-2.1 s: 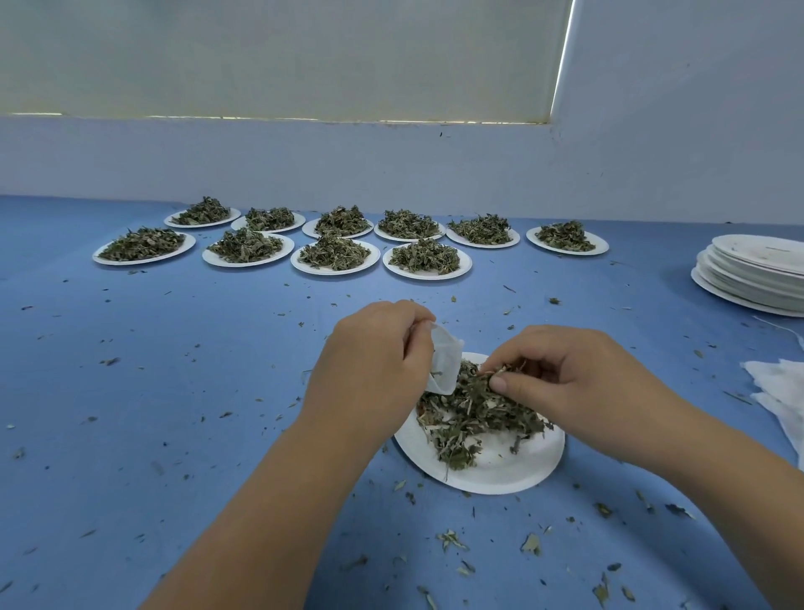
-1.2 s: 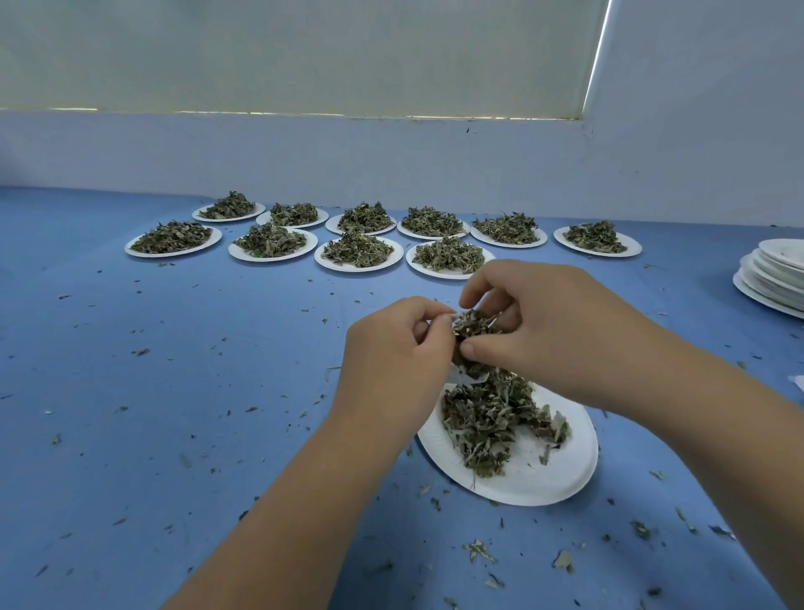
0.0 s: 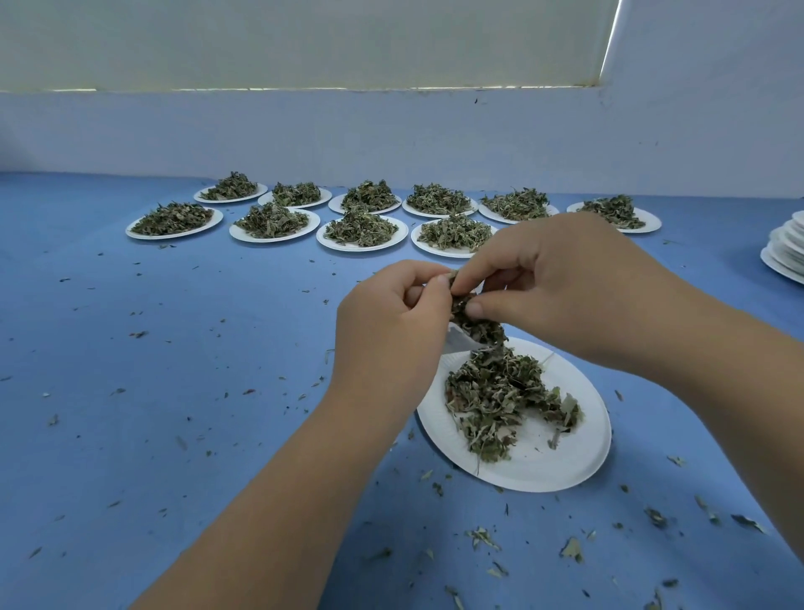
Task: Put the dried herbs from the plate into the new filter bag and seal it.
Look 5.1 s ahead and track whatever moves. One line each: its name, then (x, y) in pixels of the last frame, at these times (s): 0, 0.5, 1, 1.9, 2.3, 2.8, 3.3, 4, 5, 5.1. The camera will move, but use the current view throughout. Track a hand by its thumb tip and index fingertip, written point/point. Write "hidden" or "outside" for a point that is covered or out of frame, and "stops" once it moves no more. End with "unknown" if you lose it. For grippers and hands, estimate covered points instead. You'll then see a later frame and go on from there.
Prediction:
white filter bag: (459, 338) (474, 347) (432, 321) (466, 338) (453, 328) (435, 316) (440, 322) (491, 358) (465, 336) (465, 336)
dried green herbs: (475, 322) (485, 329) (497, 399) (476, 319) (495, 394) (487, 395) (489, 397) (498, 334) (470, 308) (472, 312)
left hand: (440, 276)/(464, 283) (459, 286)/(489, 290) (413, 258)/(433, 270) (447, 275)/(473, 277) (434, 268)/(456, 271) (408, 259)/(431, 257) (417, 265)/(438, 264) (470, 290)/(495, 292) (447, 274)/(469, 284) (445, 276)/(471, 285)
right hand: (455, 307)/(447, 299) (465, 304)/(485, 299) (443, 347)/(454, 246) (463, 297)/(453, 299) (488, 280)/(447, 285) (479, 406)/(470, 357) (488, 378)/(489, 390) (512, 319)/(509, 340) (458, 300)/(447, 283) (459, 299)/(450, 295)

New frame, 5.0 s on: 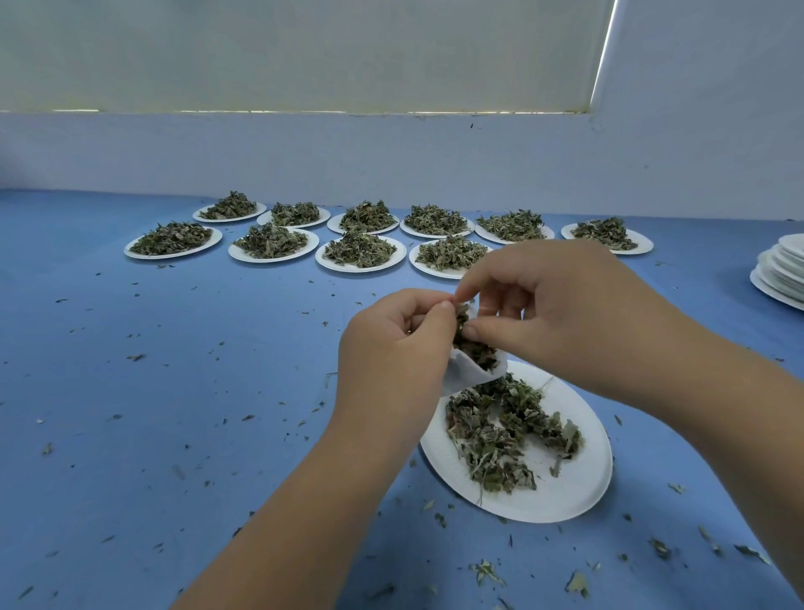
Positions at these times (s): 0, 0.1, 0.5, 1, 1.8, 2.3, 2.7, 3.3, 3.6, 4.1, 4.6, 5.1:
white filter bag: (467, 363) (467, 364) (467, 365) (469, 365) (480, 366) (467, 357) (491, 369) (485, 376) (458, 341) (425, 323) (437, 331) (442, 336)
dried green herbs: (474, 340) (475, 343) (474, 342) (477, 342) (509, 432) (509, 432) (509, 432) (509, 432) (509, 432) (492, 441) (491, 443) (500, 455)
left hand: (449, 302)/(471, 313) (447, 304)/(473, 314) (446, 299)/(473, 304) (450, 299)/(474, 309) (455, 299)/(482, 312) (441, 291)/(472, 290) (489, 320)/(523, 329) (474, 315)/(504, 323) (428, 286)/(456, 288) (388, 267)/(412, 266) (400, 274)/(427, 277) (407, 278)/(435, 277)
right hand: (460, 329)/(449, 313) (462, 328)/(453, 325) (458, 318)/(453, 325) (457, 329)/(454, 334) (456, 288)/(485, 299) (475, 307)/(464, 303) (488, 341)/(473, 332) (462, 338)/(480, 346) (477, 309)/(492, 309) (462, 509)/(447, 394) (461, 471)/(454, 432) (493, 492)/(438, 434)

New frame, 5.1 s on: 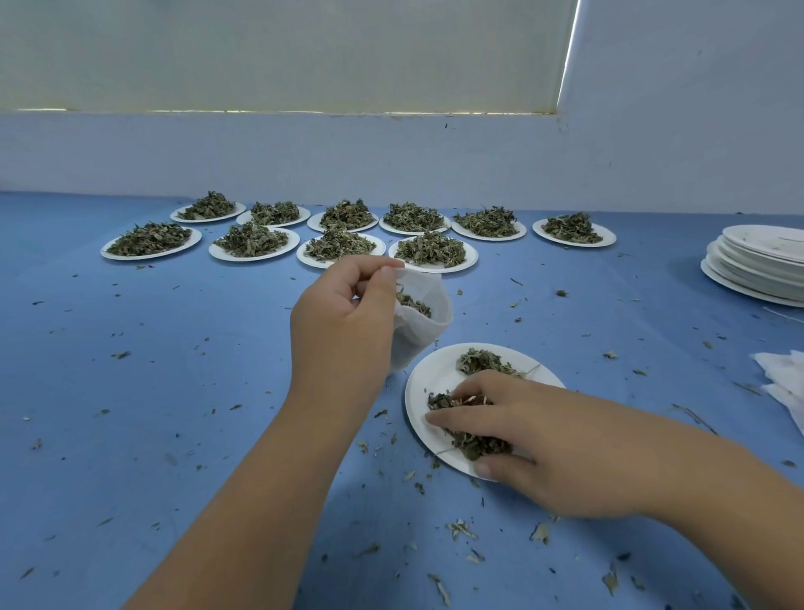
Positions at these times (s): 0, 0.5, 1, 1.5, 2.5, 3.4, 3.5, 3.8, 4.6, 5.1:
white filter bag: (417, 321) (423, 323) (402, 312) (414, 322) (478, 376) (485, 372) (485, 372) (486, 375) (466, 349) (490, 359)
dried green herbs: (471, 425) (462, 423) (459, 419) (496, 396) (503, 363) (498, 343) (500, 343) (498, 347) (482, 333) (493, 340)
left hand: (383, 268)/(409, 267) (391, 271)/(417, 270) (365, 257)/(391, 255) (382, 269)/(409, 270) (466, 321)/(483, 322) (480, 321)/(504, 322) (480, 321)/(504, 322) (484, 323)/(513, 330) (445, 294)/(470, 302) (474, 306)/(495, 311)
right hand: (467, 461)/(417, 412) (474, 440)/(417, 394) (475, 431)/(447, 425) (474, 403)/(466, 403) (480, 361)/(481, 356) (478, 349)/(499, 340) (476, 350)/(491, 345) (481, 342)/(492, 343) (499, 329)/(498, 318) (486, 344)/(511, 321)

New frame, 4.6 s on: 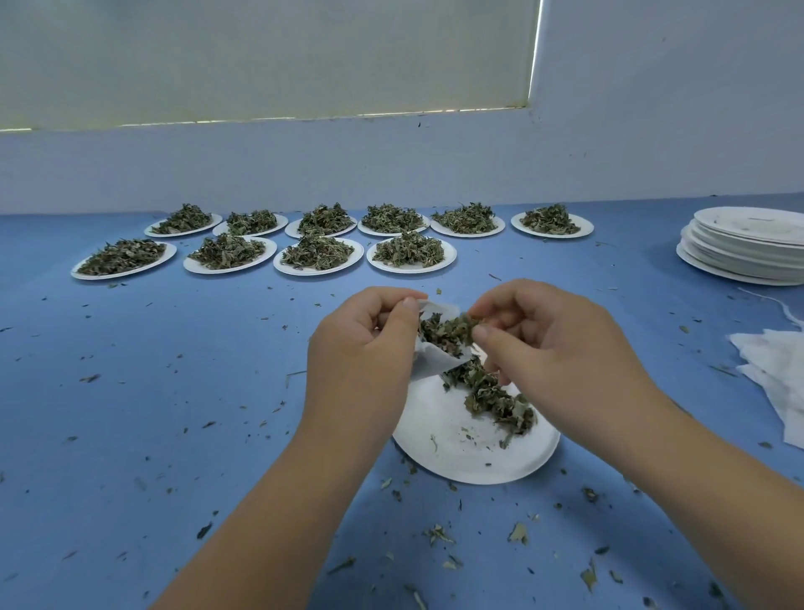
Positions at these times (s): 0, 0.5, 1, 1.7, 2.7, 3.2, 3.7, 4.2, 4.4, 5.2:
white filter bag: (435, 351) (458, 359) (448, 338) (424, 329) (389, 324) (379, 316) (408, 335) (401, 329) (428, 347) (457, 372)
dried green herbs: (447, 333) (459, 340) (491, 400) (491, 400) (491, 400) (495, 409) (490, 426) (501, 402) (504, 390) (474, 358)
left hand: (410, 296)/(435, 303) (439, 307)/(460, 310) (436, 306)/(461, 320) (397, 284)/(419, 297) (353, 272)/(376, 275) (340, 263)/(365, 267) (377, 284)/(400, 287) (369, 280)/(390, 284) (405, 303)/(421, 305) (443, 318)/(467, 321)
right hand: (467, 328)/(463, 317) (453, 344)/(479, 319) (428, 340)/(435, 349) (388, 312)/(392, 321) (500, 430)/(453, 387) (512, 412)/(448, 389) (500, 422)/(453, 420) (494, 403)/(466, 409) (497, 388)/(482, 371) (469, 371)/(469, 344)

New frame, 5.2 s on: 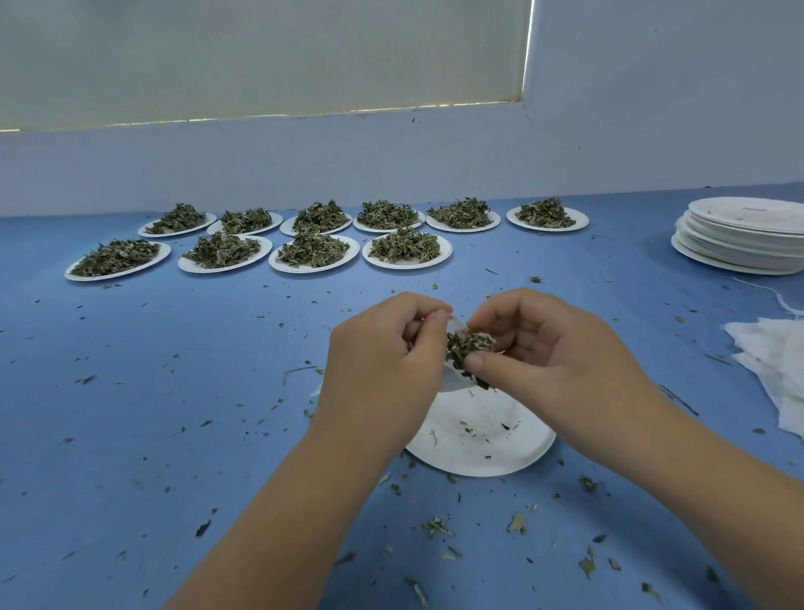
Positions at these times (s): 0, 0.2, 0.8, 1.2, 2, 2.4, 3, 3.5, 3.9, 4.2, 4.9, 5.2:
white filter bag: (454, 365) (458, 369) (472, 378) (472, 377) (445, 346) (468, 363) (478, 371) (464, 364) (456, 355) (458, 331) (427, 333) (422, 319)
dried green herbs: (470, 350) (474, 349) (488, 349) (475, 343) (450, 329) (469, 342) (476, 348) (459, 339) (449, 355) (442, 368) stops
left hand: (439, 311)/(462, 314) (449, 316)/(475, 321) (463, 326)/(494, 333) (464, 326)/(494, 333) (422, 295)/(445, 300) (448, 309)/(470, 311) (458, 314)/(482, 316) (448, 306)/(471, 308) (441, 298)/(466, 303) (422, 283)/(450, 289) (398, 282)/(423, 287) (390, 276)/(414, 282)
right hand: (466, 364)/(465, 337) (462, 358)/(467, 346) (463, 360)/(466, 348) (462, 358)/(466, 356) (492, 336)/(490, 309) (475, 350)/(473, 348) (470, 346)/(469, 332) (460, 358)/(451, 328) (447, 335)/(446, 323) (425, 309)/(448, 278) (394, 323)/(388, 334) (391, 311)/(397, 318)

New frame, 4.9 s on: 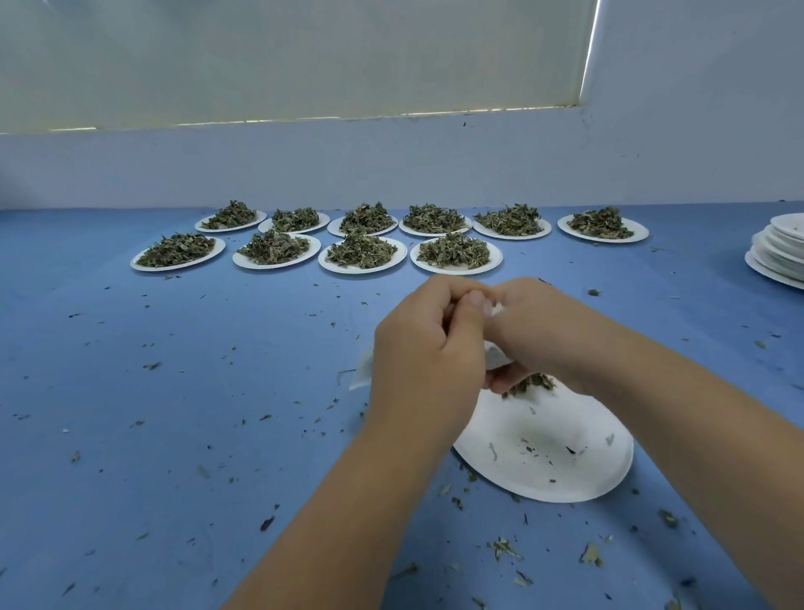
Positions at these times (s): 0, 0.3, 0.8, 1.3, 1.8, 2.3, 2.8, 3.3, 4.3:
white filter bag: (495, 345) (491, 329) (493, 328) (489, 323) (469, 319) (476, 323) (478, 323) (505, 352) (508, 368)
dried green herbs: (530, 382) (530, 382) (530, 382) (530, 382) (530, 382) (527, 388) (562, 360) (586, 345) (559, 371)
left hand: (472, 290)/(500, 298) (463, 284)/(490, 292) (471, 287)/(494, 297) (474, 294)/(489, 294) (437, 285)/(448, 285) (446, 292)/(457, 295) (448, 293)/(458, 296) (481, 311)/(494, 313) (495, 320)/(519, 322)
right hand: (457, 331)/(449, 342) (458, 319)/(459, 326) (457, 328)/(440, 322) (458, 313)/(462, 319) (509, 350)/(516, 326) (504, 379)/(496, 383) (529, 355)/(523, 357) (527, 331)/(517, 322) (504, 364)/(509, 345)

